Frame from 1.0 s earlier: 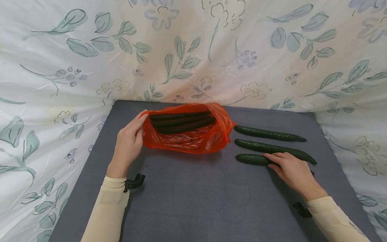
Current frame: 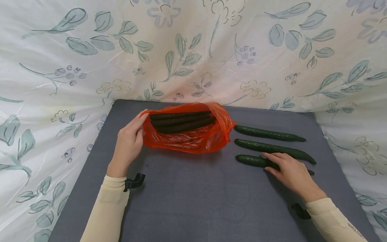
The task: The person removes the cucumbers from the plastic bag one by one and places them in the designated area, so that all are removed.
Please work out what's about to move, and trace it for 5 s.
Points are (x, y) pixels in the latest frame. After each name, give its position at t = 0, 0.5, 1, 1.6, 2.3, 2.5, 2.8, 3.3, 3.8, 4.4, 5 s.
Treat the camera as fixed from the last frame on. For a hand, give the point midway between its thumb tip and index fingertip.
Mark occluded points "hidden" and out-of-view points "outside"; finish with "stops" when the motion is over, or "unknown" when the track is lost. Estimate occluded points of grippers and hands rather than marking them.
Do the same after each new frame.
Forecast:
right hand: (266, 162) (265, 157) (259, 146) (249, 139) (227, 133) (221, 131) (208, 131) (193, 125) (183, 123) (174, 123) (176, 124)

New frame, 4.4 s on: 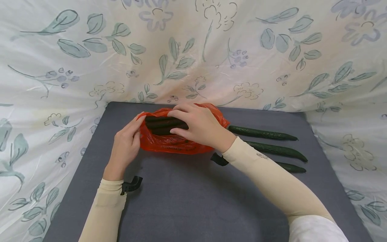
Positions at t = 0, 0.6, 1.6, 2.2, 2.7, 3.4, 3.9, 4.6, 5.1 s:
right hand: (170, 124) (172, 125) (178, 124) (183, 127) (185, 127) (185, 127) (185, 128) (185, 124) (183, 124)

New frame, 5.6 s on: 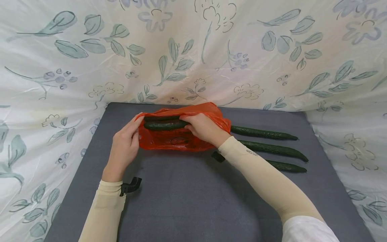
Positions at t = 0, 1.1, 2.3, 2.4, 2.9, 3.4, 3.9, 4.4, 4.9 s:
curved green cucumber: (180, 124) (175, 123) (159, 131) (157, 131) (149, 144) (148, 161) (156, 170) (174, 173) (188, 173)
right hand: (183, 124) (181, 123) (168, 130) (167, 131) (163, 141) (162, 156) (170, 166) (186, 170) (196, 172)

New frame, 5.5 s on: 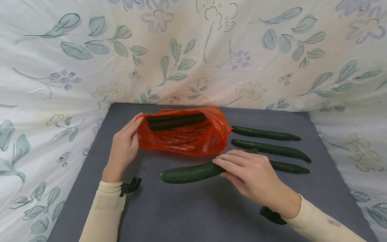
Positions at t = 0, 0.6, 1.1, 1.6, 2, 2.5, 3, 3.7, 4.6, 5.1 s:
curved green cucumber: (212, 169) (230, 167) (243, 164) (252, 166) (259, 168) (267, 172) (270, 176) (271, 180) stops
right hand: (218, 169) (236, 168) (249, 166) (256, 168) (263, 170) (270, 173) (272, 177) (275, 181) stops

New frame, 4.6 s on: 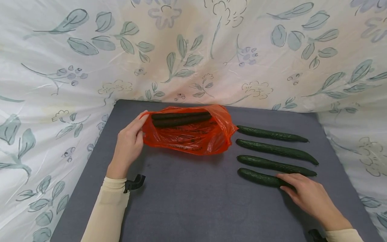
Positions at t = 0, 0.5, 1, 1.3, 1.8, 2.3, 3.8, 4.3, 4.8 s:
right hand: (281, 184) (278, 183) (276, 182) (275, 179) (267, 172) (254, 165) (220, 148) (209, 142) (199, 132)

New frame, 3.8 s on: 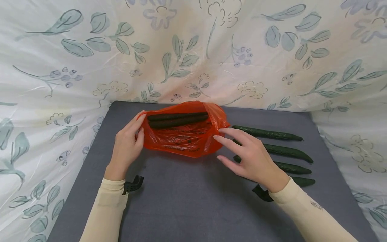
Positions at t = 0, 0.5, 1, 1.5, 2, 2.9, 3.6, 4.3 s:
right hand: (217, 148) (207, 143) (196, 133) (188, 127) (180, 128) (176, 126) (177, 123) (179, 122)

